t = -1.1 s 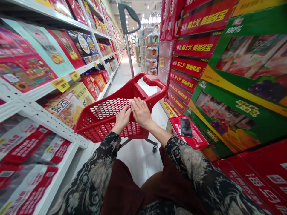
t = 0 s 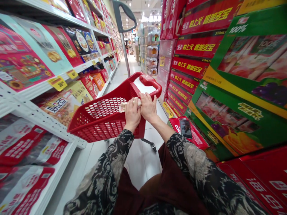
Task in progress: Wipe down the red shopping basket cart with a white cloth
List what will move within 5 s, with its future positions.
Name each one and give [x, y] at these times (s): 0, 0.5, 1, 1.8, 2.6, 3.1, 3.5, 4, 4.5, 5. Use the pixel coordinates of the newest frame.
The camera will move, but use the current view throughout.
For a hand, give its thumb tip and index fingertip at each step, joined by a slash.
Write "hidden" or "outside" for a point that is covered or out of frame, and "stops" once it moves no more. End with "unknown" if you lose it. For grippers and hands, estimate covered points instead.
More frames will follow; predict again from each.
white cloth: [128, 106] [137, 102] [122, 109] [132, 105] [103, 119] [115, 114] [104, 115] [134, 119] [142, 117] [143, 122]
left hand: [138, 107]/[138, 99] [135, 106]/[136, 98] [122, 114]/[123, 105] [132, 110]/[134, 103] [104, 122]/[107, 116] [114, 117]/[117, 111] [106, 118]/[105, 111] [134, 115]/[133, 111] [139, 118]/[140, 117] [143, 122]/[142, 122]
right hand: [142, 103]/[139, 93] [143, 106]/[138, 96] [143, 107]/[138, 98] [141, 107]/[137, 99] [143, 108]/[138, 101] [143, 108]/[138, 101] [142, 109]/[137, 100] [137, 113]/[132, 106] [141, 120]/[142, 110] [147, 120]/[144, 109]

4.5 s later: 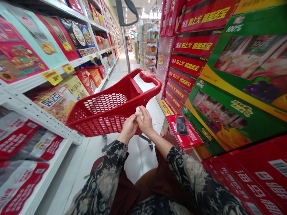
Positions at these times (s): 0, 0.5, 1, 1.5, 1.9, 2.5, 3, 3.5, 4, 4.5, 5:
white cloth: [139, 113] [140, 118] [138, 116] [135, 122] [135, 130] [144, 99] [140, 123] [140, 126] [136, 107] [133, 104] [132, 112]
left hand: [136, 114]/[137, 113] [140, 118]/[140, 118] [136, 117]/[139, 115] [139, 120]/[138, 118] [140, 123]/[141, 121] [133, 122]/[131, 112] [133, 129]/[133, 117] [130, 129]/[128, 117] [127, 126]/[124, 114] [125, 124]/[121, 112] [123, 126]/[119, 114]
right hand: [138, 116]/[139, 105] [144, 116]/[142, 105] [140, 120]/[138, 110] [136, 132]/[135, 115] [139, 131]/[133, 121] [145, 101]/[138, 94] [141, 119]/[134, 114] [141, 122]/[134, 118] [137, 109]/[131, 103] [135, 104]/[128, 96] [131, 114]/[125, 109]

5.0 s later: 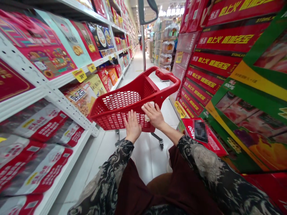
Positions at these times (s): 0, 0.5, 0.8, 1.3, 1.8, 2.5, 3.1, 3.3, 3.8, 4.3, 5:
white cloth: [148, 111] [145, 123] [140, 107] [140, 119] [134, 117] [128, 119] [122, 120] [122, 122] [116, 124] [104, 123] [118, 120]
left hand: [138, 124]/[135, 112] [135, 128]/[133, 115] [132, 127]/[128, 115] [128, 129]/[124, 117] [124, 129]/[121, 117] [117, 132]/[113, 120] [112, 133]/[107, 121] [111, 134]/[106, 122] [106, 136]/[101, 125] [101, 139]/[95, 128] [113, 133]/[109, 121]
right hand: [148, 113]/[142, 108] [144, 121]/[139, 117] [140, 111]/[133, 107] [138, 122]/[133, 119] [134, 122]/[128, 119] [128, 125]/[123, 123] [123, 125]/[116, 124] [122, 128]/[116, 126] [116, 129]/[110, 128] [104, 130]/[99, 129] [119, 126]/[114, 124]

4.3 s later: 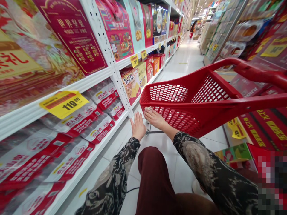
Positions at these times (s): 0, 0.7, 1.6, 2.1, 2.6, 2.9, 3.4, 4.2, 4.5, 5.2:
red shopping basket cart: [189, 100] [191, 101] [193, 100] [191, 100] [197, 104] [197, 108] [200, 113] [202, 114] [208, 117] [209, 119]
white cloth: [148, 112] [163, 114] [184, 116] [207, 100] [238, 99] [250, 103] [248, 111] [239, 113] [245, 116] [248, 120]
left hand: [143, 126]/[140, 114] [156, 125]/[155, 112] [171, 123]/[172, 110] [178, 117]/[174, 102] [184, 120]/[181, 105] [185, 123]/[180, 108] [183, 126]/[178, 110] [183, 127]/[179, 111] [204, 125]/[204, 108] [244, 123]/[246, 113]
right hand: [148, 119]/[143, 116] [163, 121]/[158, 117] [182, 122]/[177, 116] [207, 104]/[200, 98] [228, 104]/[223, 100] [222, 112]/[224, 104] [233, 117]/[231, 106] [236, 122]/[232, 110] [244, 125]/[249, 108] [267, 137]/[270, 113]

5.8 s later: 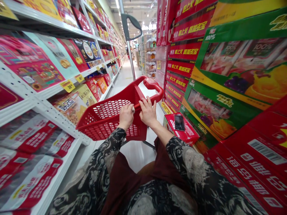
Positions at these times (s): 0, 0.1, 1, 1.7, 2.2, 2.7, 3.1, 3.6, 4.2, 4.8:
white cloth: [133, 109] [136, 107] [133, 107] [134, 105] [132, 107] [127, 109] [123, 113] [117, 116] stops
left hand: [132, 110]/[134, 104] [134, 110]/[135, 102] [136, 109]/[134, 103] [133, 109]/[133, 103] [132, 109]/[132, 105] [128, 109]/[128, 108] [124, 114]/[125, 111] [118, 117]/[119, 114] [121, 116]/[122, 113] [118, 117]/[119, 113]
right hand: [142, 111]/[139, 102] [142, 111]/[139, 102] [144, 112]/[139, 102] [145, 112]/[139, 102] [144, 112]/[139, 102] [143, 110]/[138, 101] [142, 112]/[137, 104] [140, 114]/[136, 105] [138, 118]/[133, 108] [134, 119]/[129, 110]

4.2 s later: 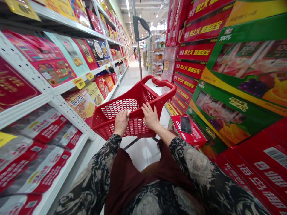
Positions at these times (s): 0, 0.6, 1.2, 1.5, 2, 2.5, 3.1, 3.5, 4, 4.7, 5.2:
white cloth: [128, 113] [126, 112] [125, 113] [132, 111] [130, 113] [125, 115] [126, 116] [131, 116] [131, 118] [132, 116] [134, 121]
left hand: [129, 114]/[130, 111] [126, 115]/[127, 111] [125, 115]/[126, 112] [132, 113]/[132, 110] [129, 116]/[129, 112] [124, 117]/[125, 114] [125, 119]/[126, 114] [131, 117]/[131, 114] [131, 119]/[131, 117] [132, 118]/[132, 116] [133, 123]/[133, 119]

